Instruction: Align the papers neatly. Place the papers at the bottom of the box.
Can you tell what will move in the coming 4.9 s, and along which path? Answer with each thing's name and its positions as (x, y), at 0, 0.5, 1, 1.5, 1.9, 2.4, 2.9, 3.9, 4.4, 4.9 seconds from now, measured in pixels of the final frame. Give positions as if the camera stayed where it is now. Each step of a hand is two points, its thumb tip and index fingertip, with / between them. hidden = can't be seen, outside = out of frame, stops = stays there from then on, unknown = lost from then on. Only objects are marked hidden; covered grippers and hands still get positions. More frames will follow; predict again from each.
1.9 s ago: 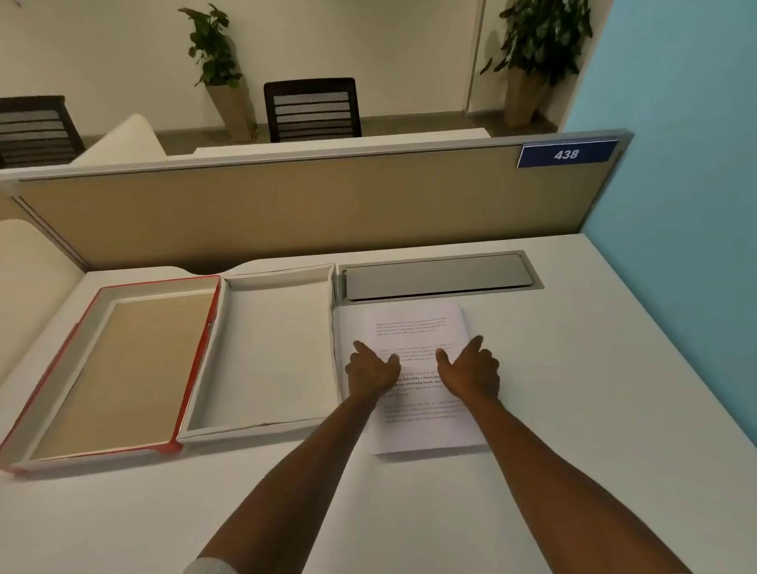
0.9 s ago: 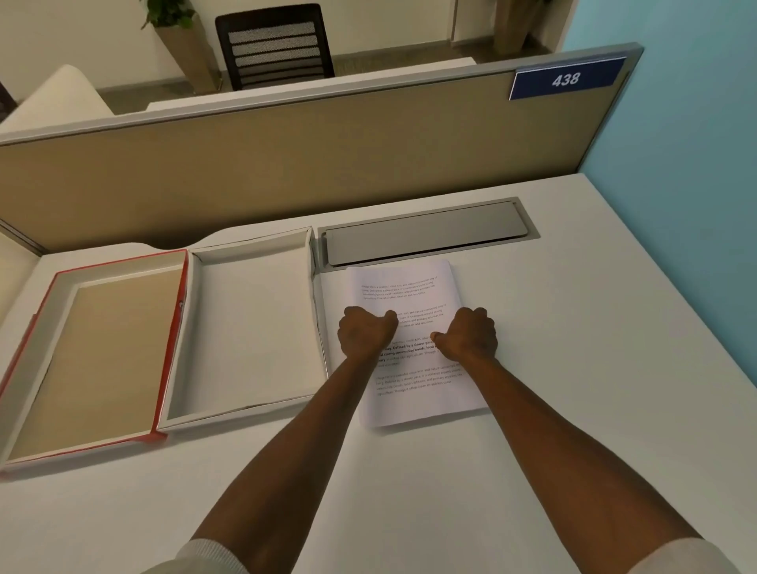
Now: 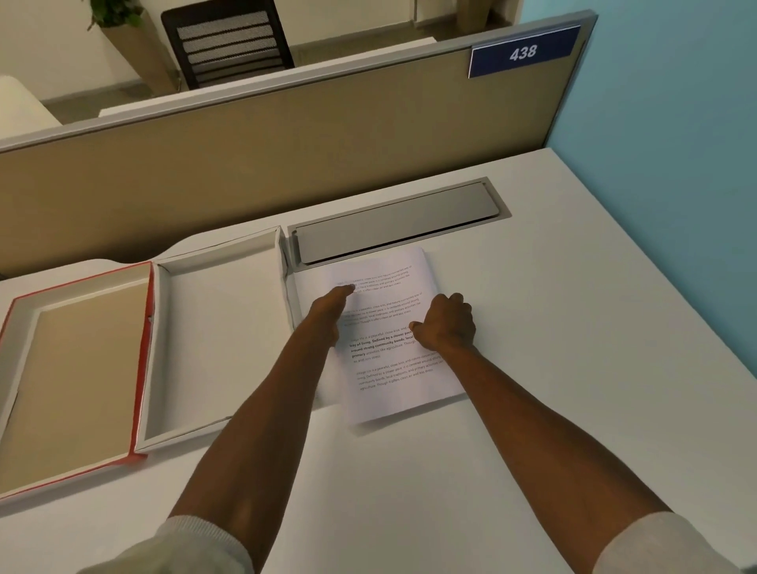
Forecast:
stack of printed papers: (389, 331) (395, 325) (399, 293) (404, 306) (408, 314) (405, 318) (345, 322) (208, 323) (208, 326) (206, 331)
left hand: (356, 286)/(343, 302) (353, 285)/(342, 286) (355, 280)/(338, 262) (363, 306)/(340, 277) (367, 322)/(343, 292) (359, 330)/(343, 298) (293, 327)/(279, 303) (160, 306)/(162, 305) (171, 315)/(168, 313) (192, 337)/(190, 327)
right hand: (409, 321)/(437, 308) (424, 287)/(435, 294) (441, 266)/(446, 261) (450, 295)/(456, 272) (451, 308)/(464, 280) (446, 320)/(463, 297) (400, 307)/(413, 297) (255, 299)/(263, 308) (247, 312)/(268, 300) (243, 339)/(256, 294)

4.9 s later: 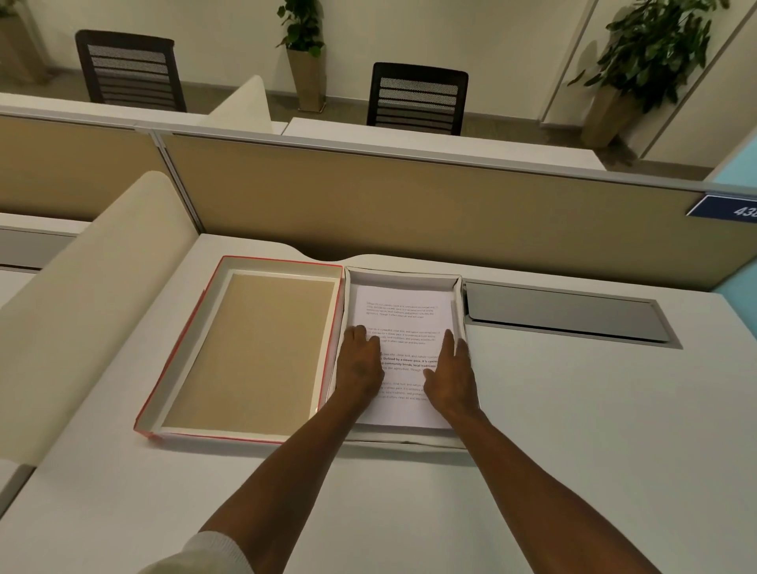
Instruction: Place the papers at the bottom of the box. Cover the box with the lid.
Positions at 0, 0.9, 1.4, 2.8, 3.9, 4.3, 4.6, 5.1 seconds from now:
red-edged box lid: (252, 348) (252, 348) (252, 348) (249, 342) (299, 301) (361, 310) (409, 323) (413, 350)
left hand: (378, 352)/(374, 342) (395, 382)/(375, 348) (276, 390)/(260, 368) (146, 375)/(142, 349) (224, 384)/(257, 385) (275, 393)/(270, 361) (325, 375)/(308, 342) (354, 384)/(334, 358)
right hand: (424, 372)/(447, 336) (395, 401)/(413, 374) (308, 446)/(314, 411) (225, 303)/(234, 315) (308, 275)/(299, 271) (459, 305)/(452, 306) (505, 346)/(492, 342) (483, 386)/(487, 364)

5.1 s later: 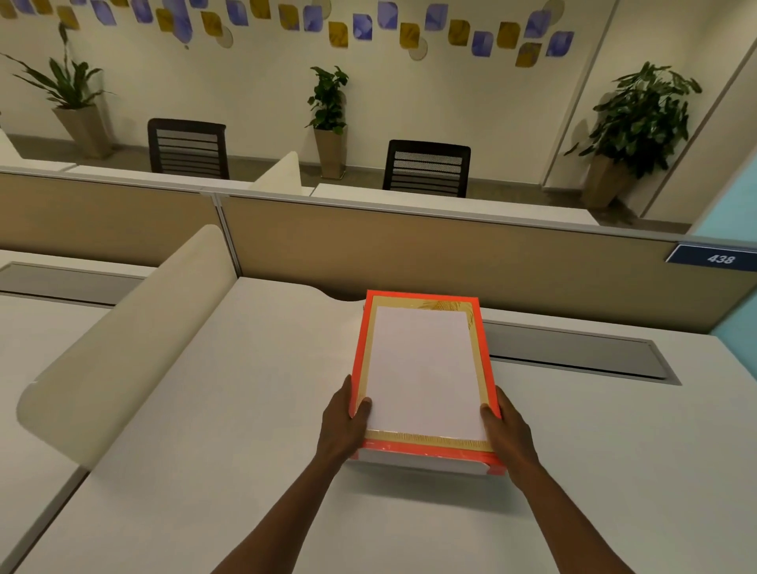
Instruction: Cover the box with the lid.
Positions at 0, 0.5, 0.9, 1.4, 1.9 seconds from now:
right hand: (486, 403)/(490, 386) (477, 398)/(484, 383) (477, 405)/(493, 382) (478, 416)/(487, 396) (462, 411)/(479, 393)

